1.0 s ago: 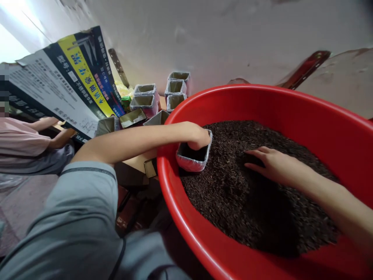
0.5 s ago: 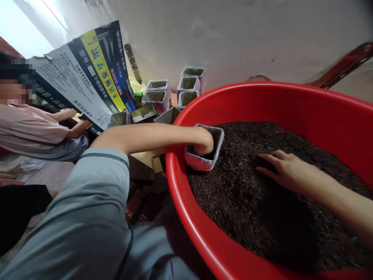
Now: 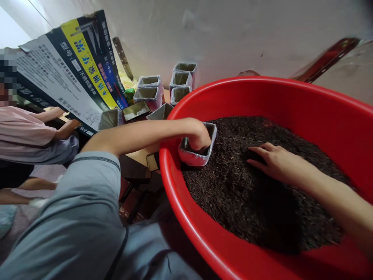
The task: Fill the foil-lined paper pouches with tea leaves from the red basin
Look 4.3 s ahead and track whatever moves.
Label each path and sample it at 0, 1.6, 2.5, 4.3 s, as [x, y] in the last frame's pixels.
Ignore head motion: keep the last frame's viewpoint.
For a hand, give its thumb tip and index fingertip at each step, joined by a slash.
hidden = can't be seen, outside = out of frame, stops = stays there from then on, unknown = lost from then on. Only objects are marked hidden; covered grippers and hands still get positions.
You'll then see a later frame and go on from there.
red rectangular container with white liner: [197, 146] [198, 146] [201, 155] [198, 148]
left hand: [191, 143]/[198, 151] [205, 124]/[216, 128] [197, 139]/[199, 137] [200, 137]/[214, 139]
right hand: [248, 158]/[249, 148] [187, 126]/[192, 124] [262, 158]/[256, 151] [269, 161]/[259, 154]

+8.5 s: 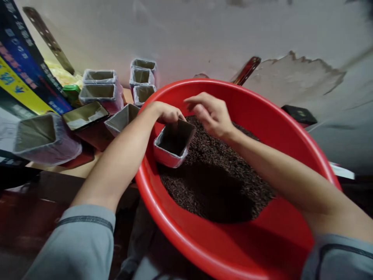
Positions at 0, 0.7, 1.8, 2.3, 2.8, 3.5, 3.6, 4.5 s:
handful of dark tea leaves: hidden hidden [189, 103] [187, 114] hidden hidden hidden hidden
right hand: [197, 106]/[186, 103] [211, 126]/[211, 117] [185, 101]/[187, 88] [196, 92]/[190, 104] [234, 81]/[186, 96] [213, 117]/[213, 116] [215, 119]/[214, 121] [220, 134]/[219, 126]

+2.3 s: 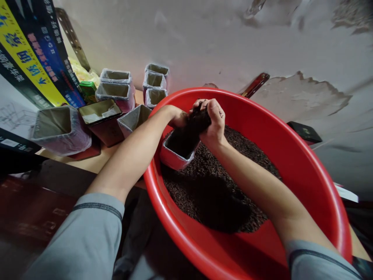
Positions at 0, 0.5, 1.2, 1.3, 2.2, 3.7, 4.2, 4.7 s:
handful of dark tea leaves: hidden hidden hidden hidden [231, 138] [202, 121] hidden hidden
right hand: [211, 100]/[203, 110] [249, 94]/[200, 103] [219, 126]/[219, 124] [221, 128]/[220, 129] [226, 142]/[225, 134] [220, 97]/[202, 112] [222, 103]/[191, 109] [236, 143]/[251, 140]

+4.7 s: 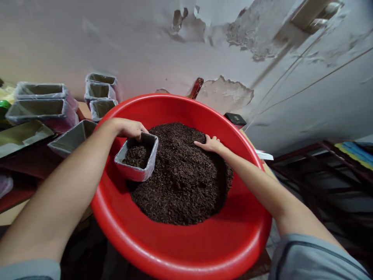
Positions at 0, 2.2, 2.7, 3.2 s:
right hand: [193, 140]/[204, 134] [140, 121]/[146, 115] [133, 129]/[144, 119] [147, 130]/[146, 123]

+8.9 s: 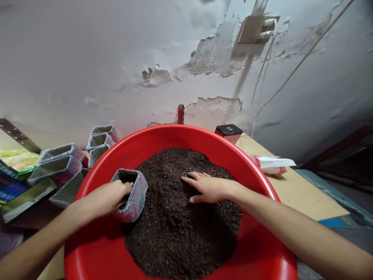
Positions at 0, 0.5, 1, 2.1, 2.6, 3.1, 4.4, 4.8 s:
red rectangular container with white liner: hidden [127, 197] [130, 193] [120, 199] stops
handful of dark tea leaves: hidden hidden hidden hidden [175, 186] [118, 181] hidden hidden
handful of dark tea leaves: hidden hidden hidden hidden hidden hidden [172, 208] [152, 178]
right hand: [190, 204]/[182, 177] [190, 203]/[182, 178] [190, 201]/[182, 179] [185, 211]/[177, 187] [174, 193]/[166, 182] [116, 195]/[105, 181] [175, 218]/[162, 211] [149, 191]/[145, 179]

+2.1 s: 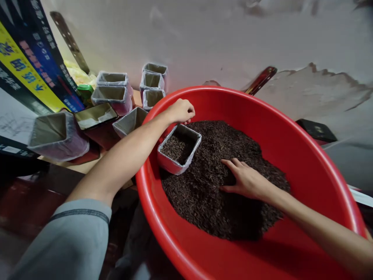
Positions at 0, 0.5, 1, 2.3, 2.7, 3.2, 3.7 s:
handful of dark tea leaves: hidden [234, 164] [190, 136] hidden hidden hidden hidden
handful of dark tea leaves: hidden hidden hidden [213, 179] [223, 148] [179, 146] hidden
left hand: [192, 115]/[195, 119] [189, 115]/[194, 119] [184, 115]/[190, 116] [184, 115]/[190, 114] [184, 115]/[190, 115] [183, 114]/[190, 115] [187, 106]/[190, 111]
right hand: [221, 185]/[219, 162] [227, 169]/[223, 156] [181, 148]/[176, 129] [213, 188]/[202, 176] [213, 158]/[211, 145] [172, 151]/[168, 144] [196, 159]/[187, 127]

